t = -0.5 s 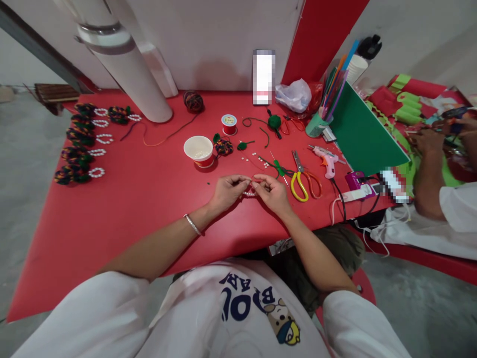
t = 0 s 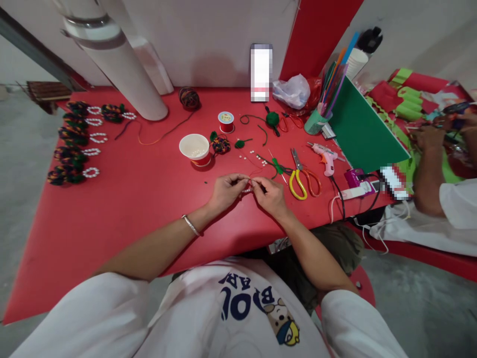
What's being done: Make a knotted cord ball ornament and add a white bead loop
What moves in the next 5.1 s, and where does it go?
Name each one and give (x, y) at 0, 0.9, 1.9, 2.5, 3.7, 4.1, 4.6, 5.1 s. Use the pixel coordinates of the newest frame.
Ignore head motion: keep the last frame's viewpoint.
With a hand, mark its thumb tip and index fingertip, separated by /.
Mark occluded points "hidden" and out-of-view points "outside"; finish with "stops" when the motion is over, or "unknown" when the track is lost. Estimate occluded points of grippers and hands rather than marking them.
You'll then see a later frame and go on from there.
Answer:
right hand: (254, 183)/(249, 183) (252, 183)/(250, 185) (252, 183)/(248, 183) (250, 182)/(250, 187) (251, 182)/(249, 190) (252, 177)/(249, 185) (245, 185)/(244, 174) (254, 180)/(248, 178)

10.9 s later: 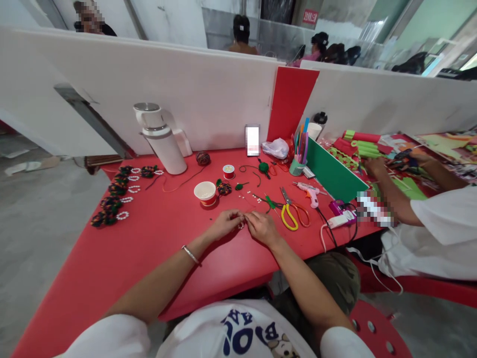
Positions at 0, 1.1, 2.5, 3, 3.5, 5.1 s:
left hand: (247, 219)/(243, 223) (234, 220)/(231, 228) (238, 217)/(237, 225) (236, 214)/(236, 222) (235, 212)/(236, 219) (237, 217)/(235, 215)
right hand: (246, 219)/(243, 217) (239, 219)/(236, 220) (239, 211)/(243, 221) (242, 207)/(240, 215) (241, 212)/(238, 215) (236, 214)/(233, 217)

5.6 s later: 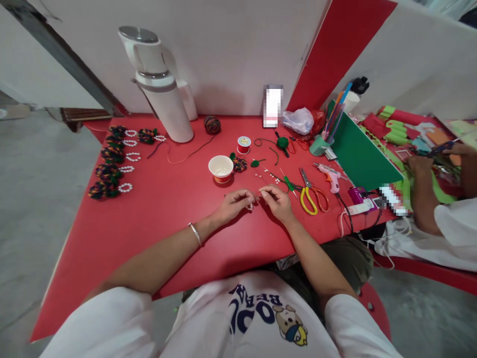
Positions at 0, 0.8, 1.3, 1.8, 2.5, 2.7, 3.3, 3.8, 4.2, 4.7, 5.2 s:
white bead loop on red thread: (250, 207) hidden hidden hidden (236, 204) (235, 203) (226, 199) (230, 197) (241, 198) (244, 199) (259, 192)
multicolored knotted cord ball: (239, 165) (239, 165) (240, 164) (242, 188) (247, 190) (245, 192) (247, 190) (252, 189) stops
left hand: (255, 197)/(253, 203) (243, 185)/(242, 189) (232, 178)/(234, 184) (234, 180)/(234, 185) (242, 194)/(237, 195) (242, 193)/(237, 194) (229, 187)/(225, 190) (237, 191)/(235, 193) (243, 192)/(238, 195) (245, 192)/(238, 194) (241, 192)/(240, 189)

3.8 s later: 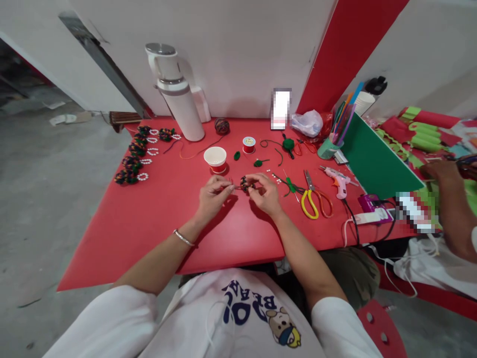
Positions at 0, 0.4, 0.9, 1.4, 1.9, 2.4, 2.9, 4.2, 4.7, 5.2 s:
white bead loop on red thread: (227, 191) (238, 193) (240, 195) (257, 190) (249, 196) hidden hidden hidden (244, 201) (243, 201)
multicolored knotted cord ball: (247, 185) (248, 182) (248, 182) (248, 182) (244, 194) (242, 192) (243, 195) (242, 201) stops
left hand: (234, 186)/(233, 188) (239, 187)/(235, 190) (240, 188)/(235, 189) (240, 189)/(240, 186) (240, 188)/(239, 190) (242, 191)/(239, 194) (227, 184)/(223, 189) (244, 193)/(237, 194) (241, 192)/(234, 194) (242, 193)/(234, 187)
right hand: (247, 188)/(242, 177) (238, 192)/(234, 186) (239, 191)/(239, 194) (255, 181)/(253, 185) (247, 190)/(246, 192) (241, 197)/(239, 199) (242, 192)/(240, 195) (240, 192)/(241, 191) (244, 190)/(245, 188) (243, 191)/(237, 191)

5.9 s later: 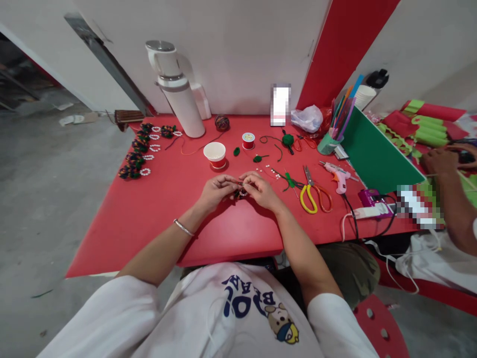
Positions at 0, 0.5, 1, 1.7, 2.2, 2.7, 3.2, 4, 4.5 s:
white bead loop on red thread: (244, 194) (257, 204) (258, 201) (248, 210) (249, 193) (239, 197) (229, 200) (243, 200) hidden
multicolored knotted cord ball: (238, 193) (246, 201) (246, 200) (245, 204) (241, 194) (238, 195) (237, 193) (236, 198) (235, 191)
left hand: (240, 187)/(236, 183) (234, 190)/(236, 188) (242, 194)/(236, 198) (245, 200)/(247, 199) (239, 188)/(240, 189) (239, 186)/(237, 189) (239, 182)/(234, 187) (238, 186)/(238, 185) (236, 183)/(231, 189)
right hand: (244, 184)/(246, 189) (248, 184)/(250, 185) (250, 184)/(249, 179) (241, 185)/(241, 180) (245, 175)/(249, 173) (243, 182)/(244, 174) (235, 190)/(236, 185) (240, 183)/(239, 184) (236, 190)/(236, 185)

